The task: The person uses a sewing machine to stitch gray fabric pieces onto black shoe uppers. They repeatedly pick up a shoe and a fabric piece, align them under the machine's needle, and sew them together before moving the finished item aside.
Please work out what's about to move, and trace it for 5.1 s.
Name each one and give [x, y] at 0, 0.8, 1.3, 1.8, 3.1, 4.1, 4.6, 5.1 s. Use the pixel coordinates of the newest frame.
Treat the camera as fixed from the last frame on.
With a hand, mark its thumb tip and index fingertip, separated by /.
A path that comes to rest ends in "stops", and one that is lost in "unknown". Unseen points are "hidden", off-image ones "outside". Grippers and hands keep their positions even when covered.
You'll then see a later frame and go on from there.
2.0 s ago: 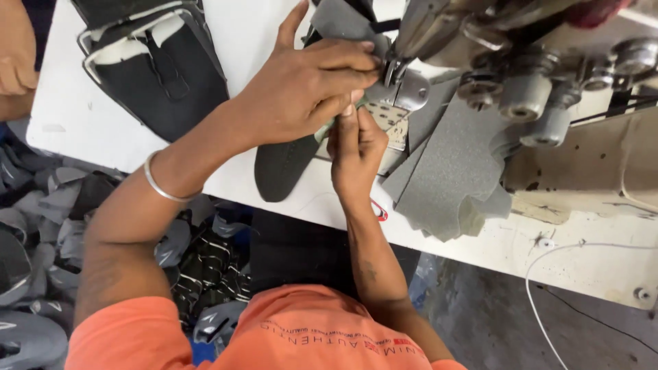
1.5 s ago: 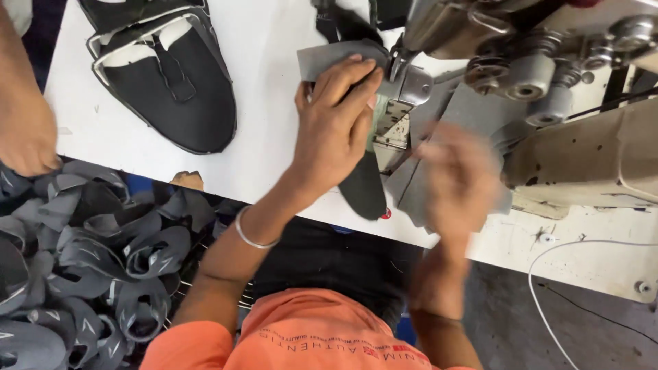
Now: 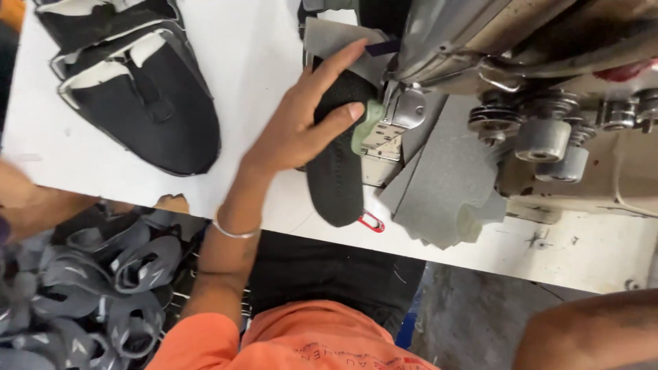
black shoe upper with gray lining stitched on: [339, 121] [399, 14] stops
black shoe upper with green eyelet trim: [146, 101] [146, 101] [146, 101] [146, 101] [146, 101] [146, 101] [157, 96] [240, 146]
black shoe upper with white edging: [113, 43] [113, 43] [113, 43] [113, 43] [113, 43] [118, 54] [120, 59] [199, 115]
gray fabric piece: [452, 175] [452, 175] [452, 175] [452, 175] [452, 175] [452, 175] [452, 175] [458, 127]
left hand: [359, 112]/[356, 50] [309, 108]/[307, 84] [291, 138]/[288, 128] [297, 146]/[292, 136] [292, 140]/[288, 129] [271, 136]/[271, 125] [226, 127]/[181, 92] [233, 186]/[259, 153]

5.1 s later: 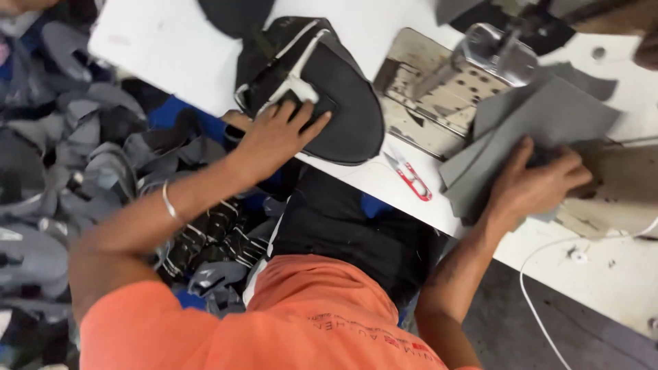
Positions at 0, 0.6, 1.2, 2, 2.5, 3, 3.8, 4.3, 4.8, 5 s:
black shoe upper with green eyelet trim: [314, 95] [234, 50] [306, 79] [337, 85] [330, 86] [351, 71] [502, 6] [496, 24] [515, 25] [511, 22]
black shoe upper with white edging: [278, 51] [260, 62] stops
gray fabric piece: [535, 139] [538, 148] [473, 182] [317, 152] [328, 179] [355, 168] [380, 101] [380, 106] [386, 106] [402, 108]
left hand: [286, 137]/[326, 109] [238, 80]/[242, 39] [293, 111]/[291, 90] [277, 113]/[280, 103] [336, 143]/[326, 137] [366, 138]/[354, 103] [455, 78]/[468, 42] [467, 81]/[483, 43] [471, 80]/[486, 42] [484, 66]/[498, 32]
right hand: [527, 143]/[562, 147] [541, 160]/[557, 162] [460, 198]/[464, 199] [358, 140]/[360, 129] [354, 152]/[351, 128] [380, 142]/[385, 126] [573, 176]/[596, 167] outside unknown

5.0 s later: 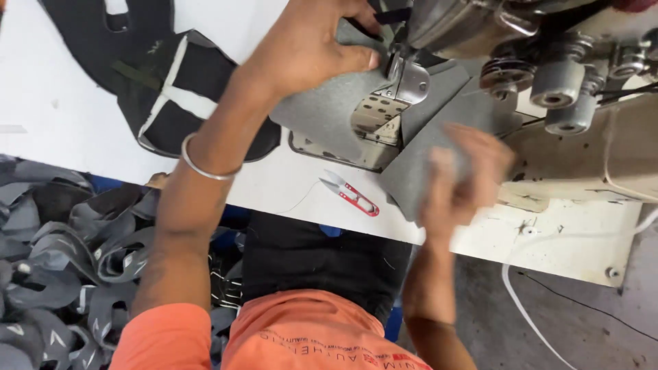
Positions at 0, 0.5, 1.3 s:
black shoe upper with green eyelet trim: [355, 31] [299, 47] [292, 54]
gray fabric piece: [334, 108] [347, 146] [340, 93]
left hand: [374, 61]/[375, 24] [343, 95]/[347, 62] [338, 202]/[372, 150]
right hand: [448, 150]/[455, 136] [375, 141]/[373, 140] [357, 180]/[366, 136]

